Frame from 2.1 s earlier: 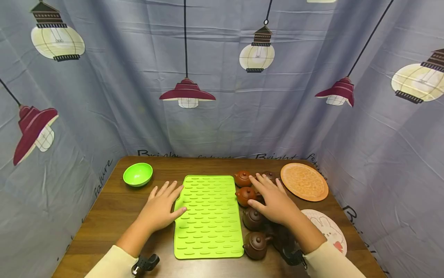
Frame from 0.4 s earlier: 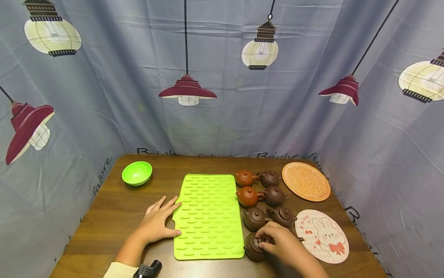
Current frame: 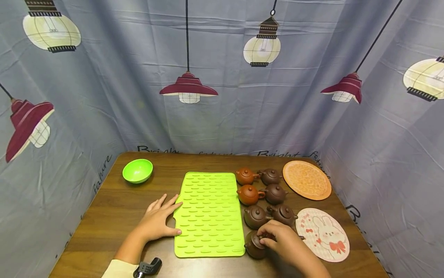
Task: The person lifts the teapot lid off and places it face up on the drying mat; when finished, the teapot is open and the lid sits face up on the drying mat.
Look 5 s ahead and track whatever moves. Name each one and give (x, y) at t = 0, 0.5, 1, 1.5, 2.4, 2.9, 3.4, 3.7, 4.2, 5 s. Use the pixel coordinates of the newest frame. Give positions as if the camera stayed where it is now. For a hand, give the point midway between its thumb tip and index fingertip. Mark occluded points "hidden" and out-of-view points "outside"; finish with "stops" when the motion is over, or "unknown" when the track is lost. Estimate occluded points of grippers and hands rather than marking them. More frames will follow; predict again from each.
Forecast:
dark brown teapot lid: (257, 240) (248, 226) (237, 217) (226, 214) (192, 235) stops
right hand: (263, 241) (255, 231) (244, 219) (231, 214) (195, 235) (194, 238) (195, 239) (196, 239) (211, 231) (260, 222)

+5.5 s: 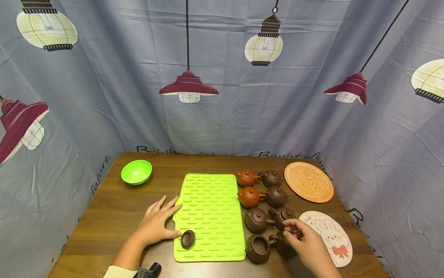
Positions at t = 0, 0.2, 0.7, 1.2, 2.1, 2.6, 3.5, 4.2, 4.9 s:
dark brown teapot lid: (291, 239) (291, 239) (291, 239) (291, 239) (289, 236) (287, 230) (267, 227) (245, 220) (221, 225)
right hand: (287, 229) (296, 231) (303, 239) (300, 240) (298, 236) (296, 232) (270, 227) (247, 221) (225, 228)

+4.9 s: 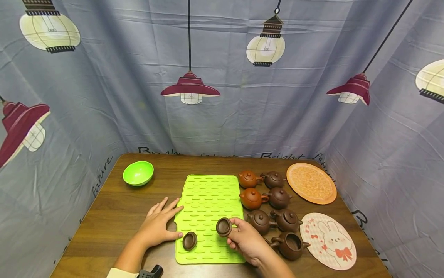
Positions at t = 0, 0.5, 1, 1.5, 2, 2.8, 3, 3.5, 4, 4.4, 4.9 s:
dark brown teapot lid: (223, 227) (217, 230) (217, 236) stops
right hand: (227, 230) (221, 233) (225, 239) (226, 240) (232, 237) (252, 217) (259, 216) (269, 217) (267, 219) (264, 220) (266, 217)

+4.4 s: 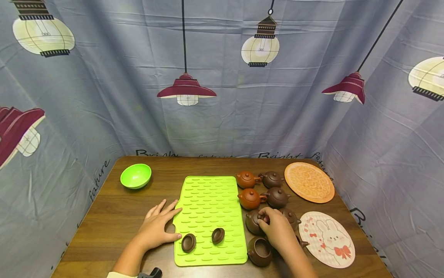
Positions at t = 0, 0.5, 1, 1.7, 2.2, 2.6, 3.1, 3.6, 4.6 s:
small dark brown teapot lid: (258, 218) (257, 216) (255, 214) (246, 207) (231, 208) (218, 209) (202, 212) (194, 215) (188, 222)
right hand: (262, 220) (264, 217) (264, 213) (249, 208) (233, 208) (221, 211) (207, 214) (198, 216) (193, 223)

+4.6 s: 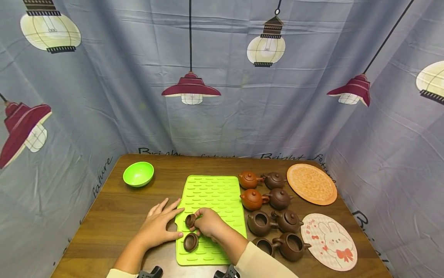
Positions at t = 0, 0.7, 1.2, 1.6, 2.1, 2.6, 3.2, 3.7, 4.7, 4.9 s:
small dark brown teapot lid: (290, 217) (290, 217) (290, 217) (290, 217) hidden hidden (289, 218) (288, 217) (278, 208) (271, 205)
right hand: (196, 222) (200, 223) (217, 213) (235, 206) (263, 201) (284, 208) (295, 216) (298, 218) (284, 208) (277, 207)

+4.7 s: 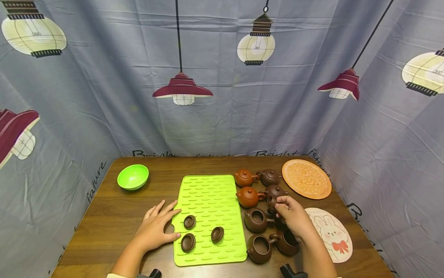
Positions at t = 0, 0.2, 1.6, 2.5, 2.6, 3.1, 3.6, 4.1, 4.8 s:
small dark brown teapot lid: (273, 204) (267, 202) (225, 202) (215, 217) (215, 217) (215, 219) stops
right hand: (279, 204) (272, 204) (229, 203) (221, 217) (221, 218) (222, 220) (225, 219) (230, 209) (252, 187)

